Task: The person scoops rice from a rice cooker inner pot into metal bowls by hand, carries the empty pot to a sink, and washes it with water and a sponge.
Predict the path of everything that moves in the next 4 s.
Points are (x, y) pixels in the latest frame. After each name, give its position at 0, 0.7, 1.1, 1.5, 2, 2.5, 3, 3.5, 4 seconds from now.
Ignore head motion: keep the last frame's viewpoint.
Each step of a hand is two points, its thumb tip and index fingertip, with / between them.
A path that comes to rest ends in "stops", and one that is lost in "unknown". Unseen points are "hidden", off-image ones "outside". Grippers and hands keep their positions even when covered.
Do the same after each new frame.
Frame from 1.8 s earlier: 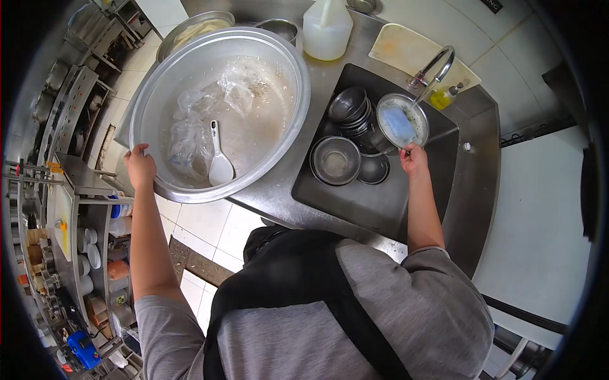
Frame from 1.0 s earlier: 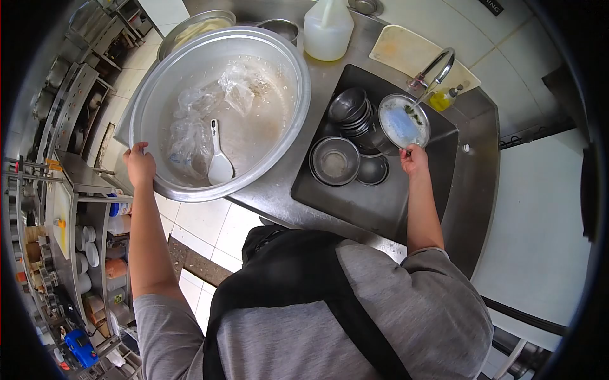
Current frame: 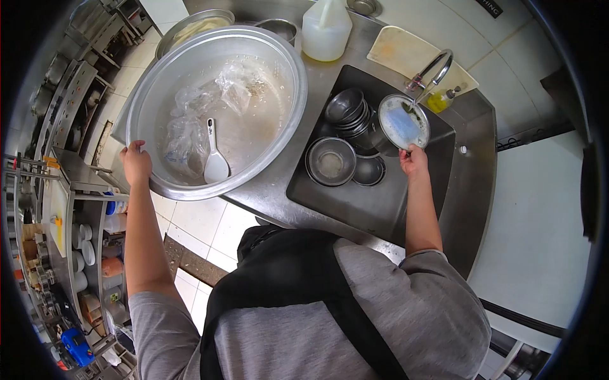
large aluminum rice cooker pot: (216, 113) (217, 112) (217, 111) (218, 111) (218, 110) (221, 112) (251, 125) (313, 114) (323, 107)
small steel pot of suds with blue sponge: (401, 124) (409, 124) (430, 130) (455, 130) (462, 123) (467, 123) (466, 106) stops
curved chrome faucet spout: (442, 60) (442, 60) (442, 60) (442, 60) (442, 60) (442, 60) (444, 49) (427, 37) (429, 41)
left hand: (141, 153)/(140, 142) (140, 155)/(140, 144) (141, 154)/(140, 143) (141, 155)/(140, 144) (139, 156)/(138, 145) (143, 154)/(123, 144) (157, 150)/(136, 126) (215, 98)/(202, 70) (230, 85)/(216, 59)
right hand: (408, 144)/(407, 141) (418, 141)/(417, 137) (439, 145)/(437, 142) (461, 145)/(459, 142) (466, 133)/(465, 132) (476, 137)/(471, 134) (439, 74)/(429, 70) (410, 42)/(408, 40) (312, 69)/(333, 60)

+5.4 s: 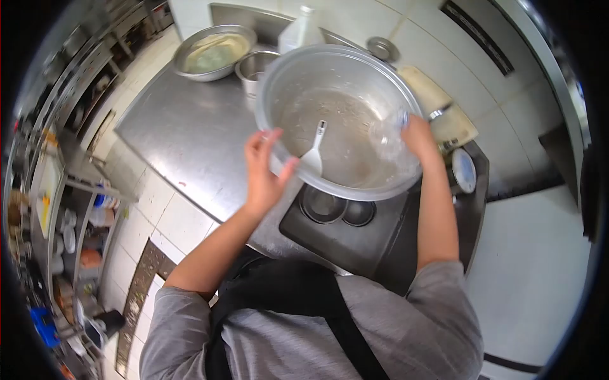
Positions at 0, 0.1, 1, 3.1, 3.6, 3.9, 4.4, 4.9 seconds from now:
large aluminum rice cooker pot: (339, 123) (339, 123) (339, 123) (339, 123) (339, 123) (339, 123) (339, 123) (350, 116)
crumpled clear plastic wrap: (390, 139) (364, 145) (126, 231) hidden hidden hidden hidden hidden
left hand: (291, 158)/(279, 132) (299, 174)/(285, 141) (158, 233)/(150, 210) (103, 313)/(105, 312) (88, 270)/(83, 262) (122, 288)/(124, 274) (175, 236)/(180, 230) (297, 172)/(300, 154)
right hand: (403, 128)/(402, 120) (386, 133)/(384, 117) (160, 224)/(161, 220) (102, 289)/(106, 287) (178, 341)/(185, 343) (224, 373)/(228, 372) (218, 345)/(222, 344) (343, 220)/(344, 215)

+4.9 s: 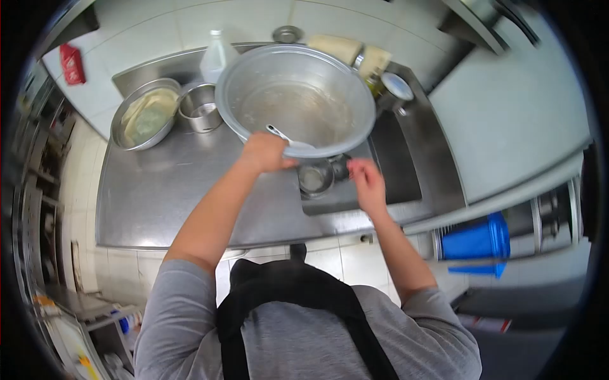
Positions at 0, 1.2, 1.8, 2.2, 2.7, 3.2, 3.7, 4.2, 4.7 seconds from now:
large aluminum rice cooker pot: (295, 102) (294, 99) (288, 97) (293, 99) (295, 99) (292, 98) (299, 96) (303, 102) (308, 102)
white plastic rice paddle: hidden (326, 100) (326, 100) (326, 100) (326, 100) (326, 100) (326, 100) (380, 94) (409, 92)
left hand: (293, 162)/(284, 149) (309, 153)/(292, 139) (301, 139)/(285, 137) (299, 137)/(286, 138) (295, 137)/(285, 140) (293, 137)/(284, 139) (295, 139)/(286, 142) (292, 142)/(286, 140) (357, 82)/(350, 81)
right hand: (350, 170)/(347, 168) (341, 143)/(339, 139) (246, 108)/(252, 93) (280, 101)/(280, 91) (338, 148)/(332, 152) (299, 85)/(290, 78) (285, 145)/(271, 142) (392, 116)/(391, 111) (423, 92)/(421, 91)

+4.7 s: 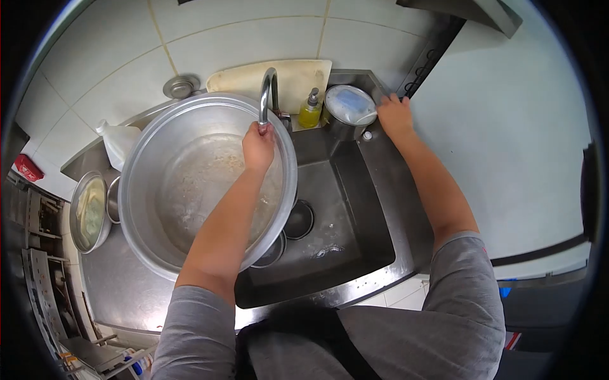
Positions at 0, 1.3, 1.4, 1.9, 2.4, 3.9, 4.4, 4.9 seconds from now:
large aluminum rice cooker pot: (207, 186) (210, 188) (210, 189) (207, 190) (208, 192) (216, 207) (217, 210) (218, 214)
white plastic rice paddle: (364, 116) (375, 108) stops
round white bottle cap: hidden hidden hidden hidden (345, 104) (186, 251) (352, 99) (358, 101)
left hand: (272, 131)/(266, 129) (161, 233)/(155, 226) (173, 243)/(163, 231) (202, 219)/(203, 205) (137, 231)/(114, 217) (137, 243)/(117, 227) stops
right hand: (385, 112)/(384, 111) (330, 97)/(333, 93) (345, 93)/(350, 88) (342, 112)/(350, 101) (361, 99)/(337, 82) (183, 254)/(178, 244) (353, 106)/(349, 99) (370, 138)/(370, 133)

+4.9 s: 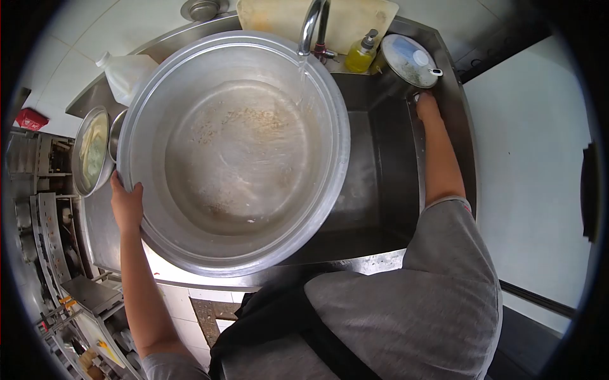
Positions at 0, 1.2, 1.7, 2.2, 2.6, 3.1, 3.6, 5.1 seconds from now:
large aluminum rice cooker pot: (233, 154) (319, 163) (319, 163) (319, 163) (319, 163) (319, 163) (324, 165) (193, 186)
small white plastic cap insert: (418, 98) (142, 267) (233, 240) (255, 269) (299, 261) (326, 218) (275, 162) (163, 204)
left hand: (136, 185)/(114, 170) (157, 263)/(159, 240) (236, 235)/(239, 230) (262, 268)/(261, 264) (293, 265)/(292, 259) (315, 216)/(312, 211) (277, 167)/(275, 165) (167, 206)/(164, 201)
right hand: (422, 103)/(422, 97) (174, 278)/(147, 259) (248, 238)/(239, 232) (261, 266)/(265, 264) (306, 250)/(303, 257) (350, 203)/(350, 202) (379, 185)/(379, 188) (169, 208)/(166, 195)

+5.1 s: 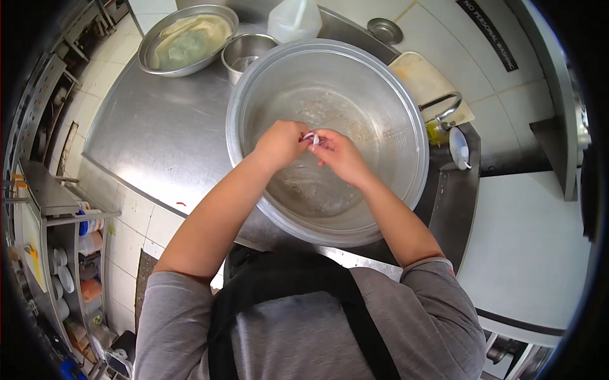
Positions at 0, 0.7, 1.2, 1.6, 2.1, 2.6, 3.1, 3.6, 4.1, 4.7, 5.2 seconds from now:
large aluminum rice cooker pot: (327, 142) (327, 142) (327, 142) (327, 142) (327, 142) (327, 142) (317, 132) (312, 131) (312, 134) (315, 136) (318, 136)
small white plastic cap insert: (312, 139) (335, 125) (312, 136) (316, 133) (318, 134) hidden hidden hidden hidden hidden hidden
left hand: (309, 142)/(304, 137) (263, 87)/(259, 76) (259, 85)/(255, 74) (290, 130)/(292, 124) (308, 130)/(307, 127) (301, 126)/(297, 122) (252, 89)/(268, 59) (252, 88)/(263, 58) (252, 89)/(259, 58) (256, 84)/(247, 61) (256, 83)/(247, 61)
right hand: (313, 146)/(310, 133) (337, 130)/(337, 117) (314, 142)/(312, 131) (315, 141)/(316, 131) (318, 138)/(317, 124) (300, 156)/(303, 132) unknown

